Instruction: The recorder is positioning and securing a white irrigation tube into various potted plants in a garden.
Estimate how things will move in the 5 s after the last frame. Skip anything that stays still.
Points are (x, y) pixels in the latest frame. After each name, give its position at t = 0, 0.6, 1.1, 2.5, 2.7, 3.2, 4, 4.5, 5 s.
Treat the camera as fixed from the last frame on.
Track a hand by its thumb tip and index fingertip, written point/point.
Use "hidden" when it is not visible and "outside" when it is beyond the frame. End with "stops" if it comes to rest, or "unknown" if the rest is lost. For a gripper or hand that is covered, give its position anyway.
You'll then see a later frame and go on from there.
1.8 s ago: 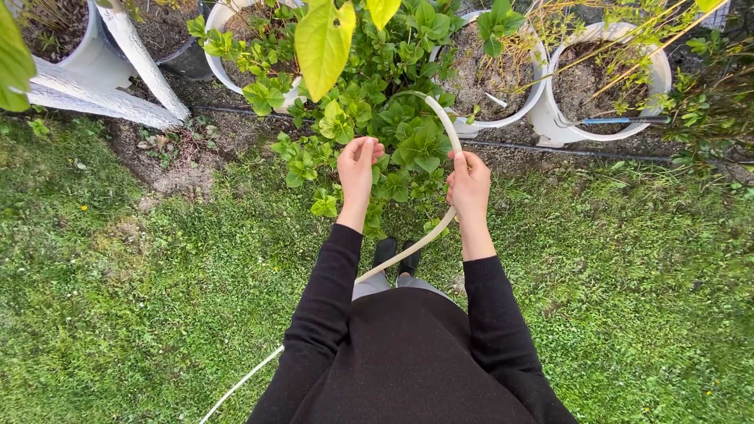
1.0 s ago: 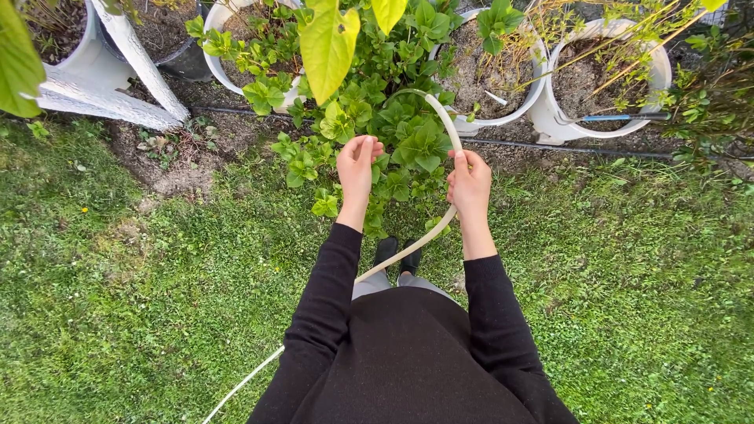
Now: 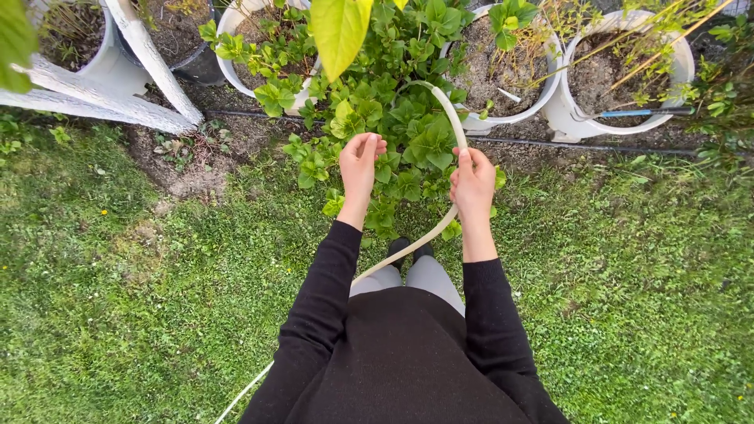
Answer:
white garden hose: (450, 216) (456, 213) (486, 206) (542, 198) (547, 198) (560, 203) (608, 191) (584, 192) (573, 193)
left hand: (372, 136)/(379, 136) (374, 134)/(380, 134) (398, 137)/(403, 136) (483, 123)/(486, 120) (492, 126)/(495, 125) (517, 131)/(518, 130) (541, 130)/(543, 128) (552, 124)/(553, 122) (548, 122)/(547, 118)
right hand: (464, 151)/(453, 152) (470, 146)/(457, 147) (499, 140)/(483, 143) (581, 130)/(563, 133) (587, 131)/(568, 137) (599, 134)/(582, 141) (642, 117)/(621, 125) (612, 120)/(597, 127) (605, 125)/(593, 130)

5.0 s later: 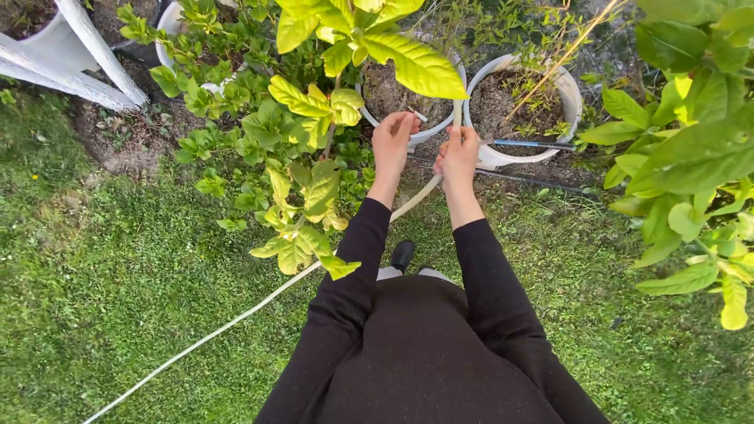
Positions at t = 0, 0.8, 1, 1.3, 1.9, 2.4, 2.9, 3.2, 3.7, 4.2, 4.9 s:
white garden hose: (432, 184) (445, 183) (447, 182) (445, 179) (424, 162) (420, 155) (415, 159) (413, 155) (415, 136) (413, 128) (413, 130)
left hand: (409, 115)/(413, 114) (409, 116)/(415, 112) (411, 118)/(415, 114) (411, 119)/(415, 115) (410, 100)/(415, 98) (405, 97)/(409, 96) (412, 106)/(415, 106) (412, 107)/(415, 106) (423, 93)/(426, 93) (426, 82)/(429, 83) (426, 86)/(430, 85)
right hand: (457, 126)/(450, 130) (467, 128)/(459, 131) (468, 128)/(461, 131) (466, 122)/(458, 128) (447, 106)/(439, 110) (443, 103)/(436, 107) (436, 110)/(430, 114) (432, 108)/(427, 112) (435, 90)/(430, 95) (433, 83)/(429, 90) (431, 88)/(426, 96)

